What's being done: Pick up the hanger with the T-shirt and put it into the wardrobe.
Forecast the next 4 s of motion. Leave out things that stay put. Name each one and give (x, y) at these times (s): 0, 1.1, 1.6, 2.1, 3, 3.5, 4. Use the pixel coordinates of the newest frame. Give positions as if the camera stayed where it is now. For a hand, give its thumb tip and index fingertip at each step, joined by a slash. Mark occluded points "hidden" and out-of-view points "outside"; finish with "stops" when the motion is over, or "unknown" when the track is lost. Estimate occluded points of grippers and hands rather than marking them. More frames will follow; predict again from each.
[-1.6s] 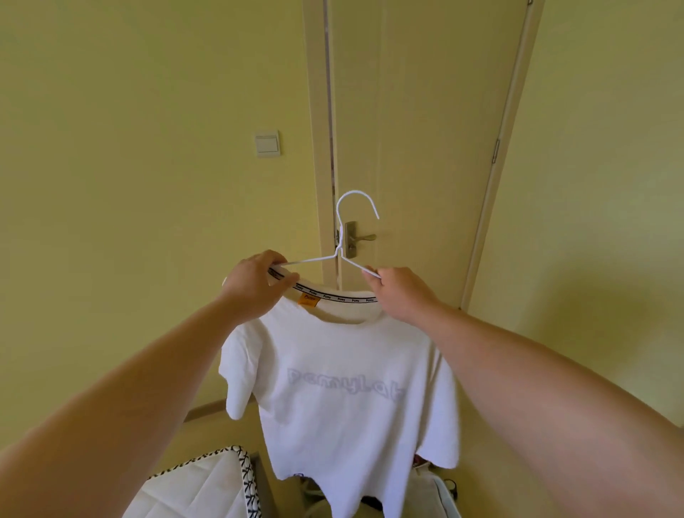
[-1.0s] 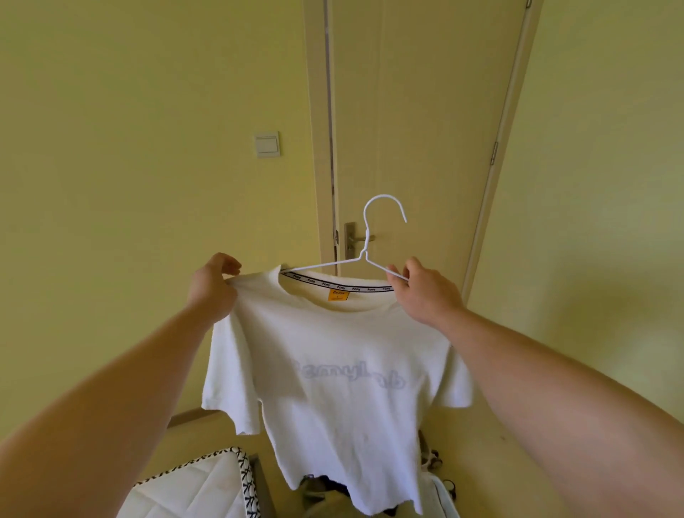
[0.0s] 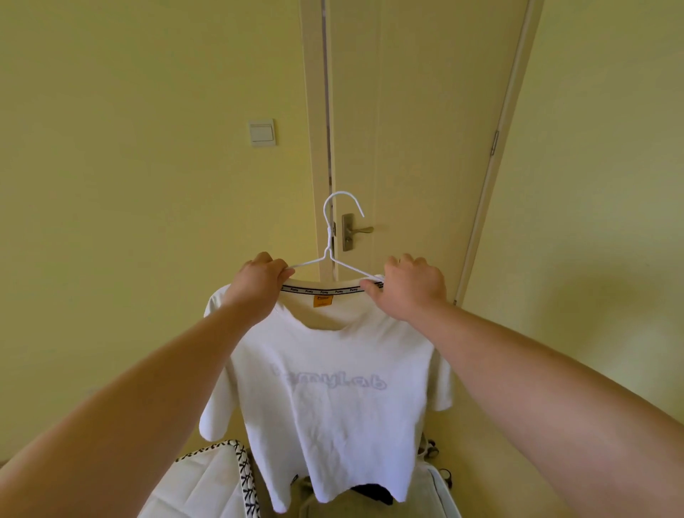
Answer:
white T-shirt: (329, 385) (317, 381) (318, 388) (334, 441) hidden hidden hidden
white wire hanger: (328, 255) (317, 271) (323, 258) (324, 250) hidden hidden hidden
left hand: (286, 266)/(280, 278) (268, 282)/(273, 294) (269, 278)/(291, 270) (264, 271)/(302, 249) outside unknown
right hand: (364, 278)/(394, 270) (363, 288)/(362, 293) (386, 292)/(377, 294) (382, 312)/(368, 299) outside unknown

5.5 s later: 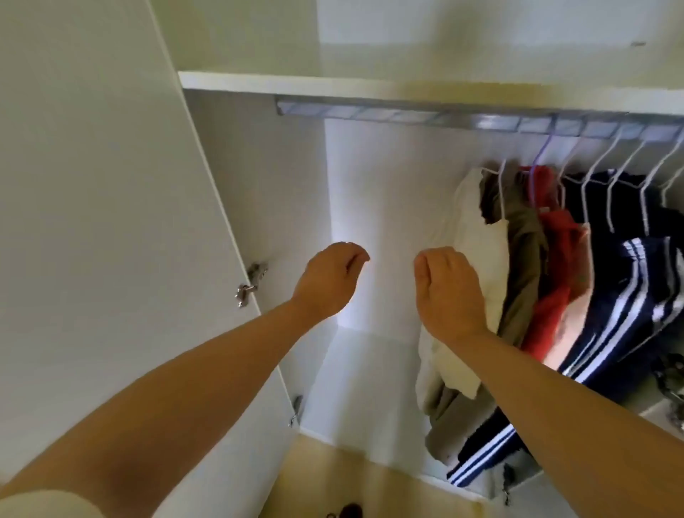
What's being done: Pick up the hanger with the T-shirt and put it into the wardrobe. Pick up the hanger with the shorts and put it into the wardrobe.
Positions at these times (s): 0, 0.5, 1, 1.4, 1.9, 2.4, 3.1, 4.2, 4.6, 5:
light gray shorts: (62, 495) (62, 495) (62, 495) (62, 495) (62, 495) (62, 495) outside outside outside outside
left hand: (356, 256)/(364, 259) outside outside outside outside outside outside outside outside outside
right hand: (421, 260)/(421, 269) outside outside outside outside outside outside outside outside outside

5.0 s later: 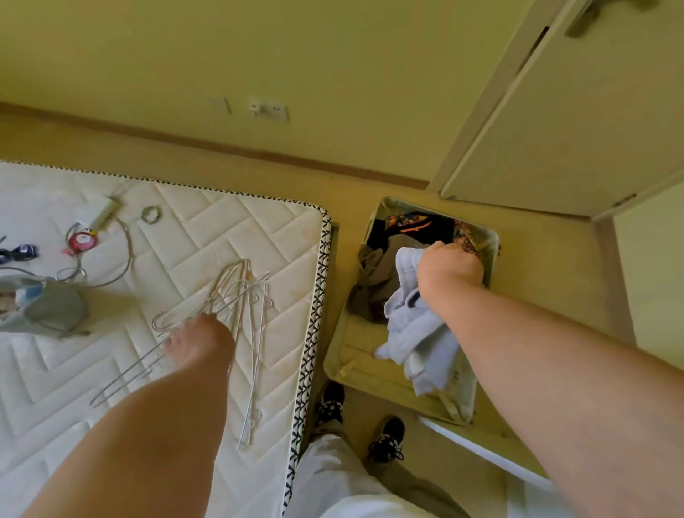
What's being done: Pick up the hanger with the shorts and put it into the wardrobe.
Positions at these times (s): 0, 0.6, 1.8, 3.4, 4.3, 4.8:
light gray shorts: (419, 326) (477, 278) (562, 295) (553, 271) (572, 245) (541, 255)
white wire hanger: (182, 340) (338, 156) (566, 50) outside outside outside
left hand: (207, 330)/(205, 329) (313, 153)/(314, 178) (575, 38)/(551, 91) (453, 223)/(443, 219) outside outside/(654, 24)
right hand: (430, 283)/(447, 255) (544, 234)/(553, 219) outside outside outside outside

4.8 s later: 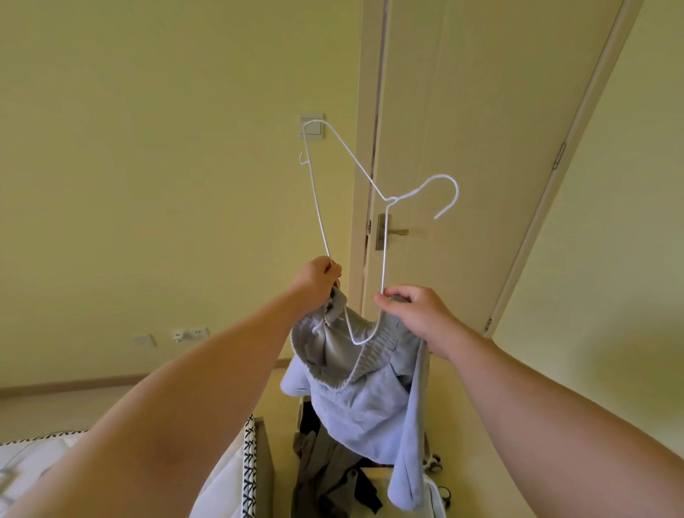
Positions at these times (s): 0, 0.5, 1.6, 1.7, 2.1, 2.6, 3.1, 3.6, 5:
light gray shorts: (361, 390) (366, 396) (336, 390) (338, 388) (323, 372) (343, 381) (357, 385) (348, 377) outside
white wire hanger: (366, 219) (401, 249) (381, 309) (378, 308) (378, 304) (377, 306) (351, 290) (353, 274) outside
left hand: (335, 267)/(337, 278) (310, 307)/(324, 304) (247, 281)/(266, 284) (250, 282)/(264, 283) (232, 289)/(241, 294) (249, 268)/(260, 272) (316, 290)/(300, 303) (304, 268)/(310, 268) outside
right hand: (373, 293)/(377, 292) (395, 288)/(391, 306) (428, 337)/(422, 335) (425, 336)/(420, 334) (420, 334)/(414, 330) (418, 329)/(418, 323) (406, 310)/(402, 298) (415, 302)/(404, 291) unknown

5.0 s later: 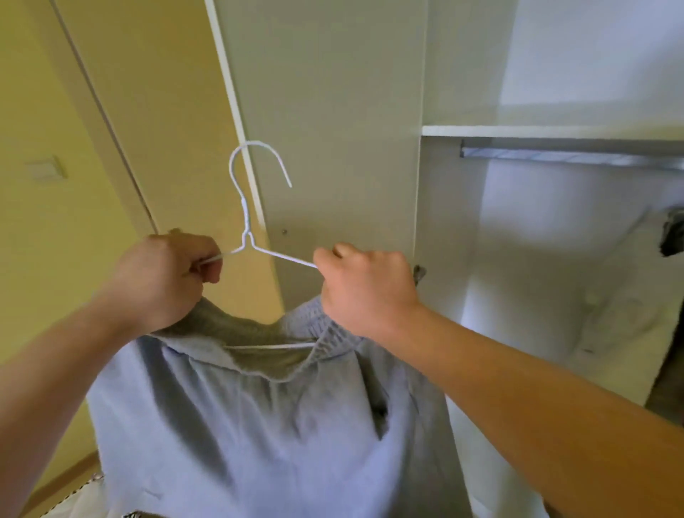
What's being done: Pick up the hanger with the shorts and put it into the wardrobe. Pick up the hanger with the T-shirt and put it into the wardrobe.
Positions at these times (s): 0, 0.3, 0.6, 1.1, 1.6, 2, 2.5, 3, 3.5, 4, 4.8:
light gray shorts: (283, 422) (383, 415) (460, 367) (570, 370) (614, 367) (612, 365) (596, 363) (596, 363) hidden hidden hidden
white wire hanger: (248, 254) (423, 278) (542, 254) (646, 216) (677, 207) (674, 208) (674, 200) hidden hidden hidden hidden
left hand: (186, 274)/(214, 279) (396, 319)/(396, 316) (520, 278)/(531, 288) (653, 238)/(659, 242) (682, 225)/outside (679, 222)/(682, 227) (612, 232)/(614, 238) (337, 320)/(342, 321) outside outside outside
right hand: (344, 290)/(339, 279) (489, 281)/(485, 278) (570, 266)/(570, 256) (648, 290)/(646, 297) (680, 277)/outside (682, 262)/outside (659, 255)/(664, 259) (370, 324)/(374, 337) (128, 459)/(146, 460) outside outside

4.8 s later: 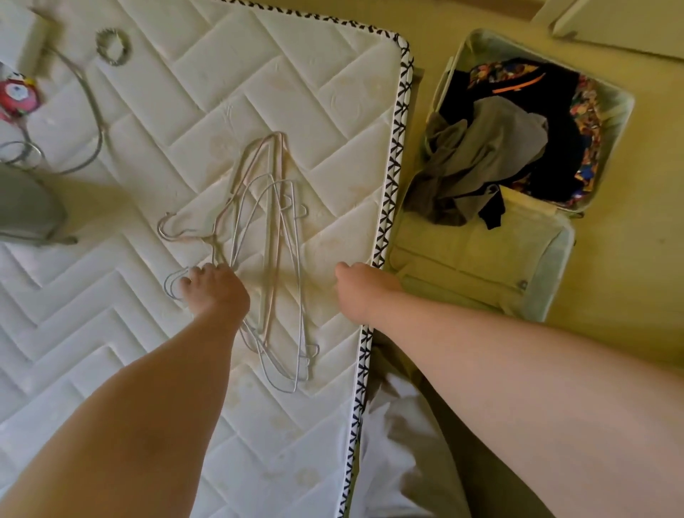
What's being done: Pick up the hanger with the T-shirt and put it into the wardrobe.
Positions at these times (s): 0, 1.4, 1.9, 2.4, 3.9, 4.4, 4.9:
dark gray garment: (476, 158) (476, 158) (487, 150) (484, 151) outside outside outside
white wire hanger: (256, 280) (377, 118) (374, 121) (373, 123) outside hidden hidden
left hand: (226, 289)/(219, 276) (373, 134)/(367, 140) (375, 137)/(363, 140) (377, 137)/(365, 138) outside unknown
right hand: (355, 286)/(346, 277) (447, 212)/(455, 200) (444, 184)/(440, 164) (450, 188)/(444, 160) unknown

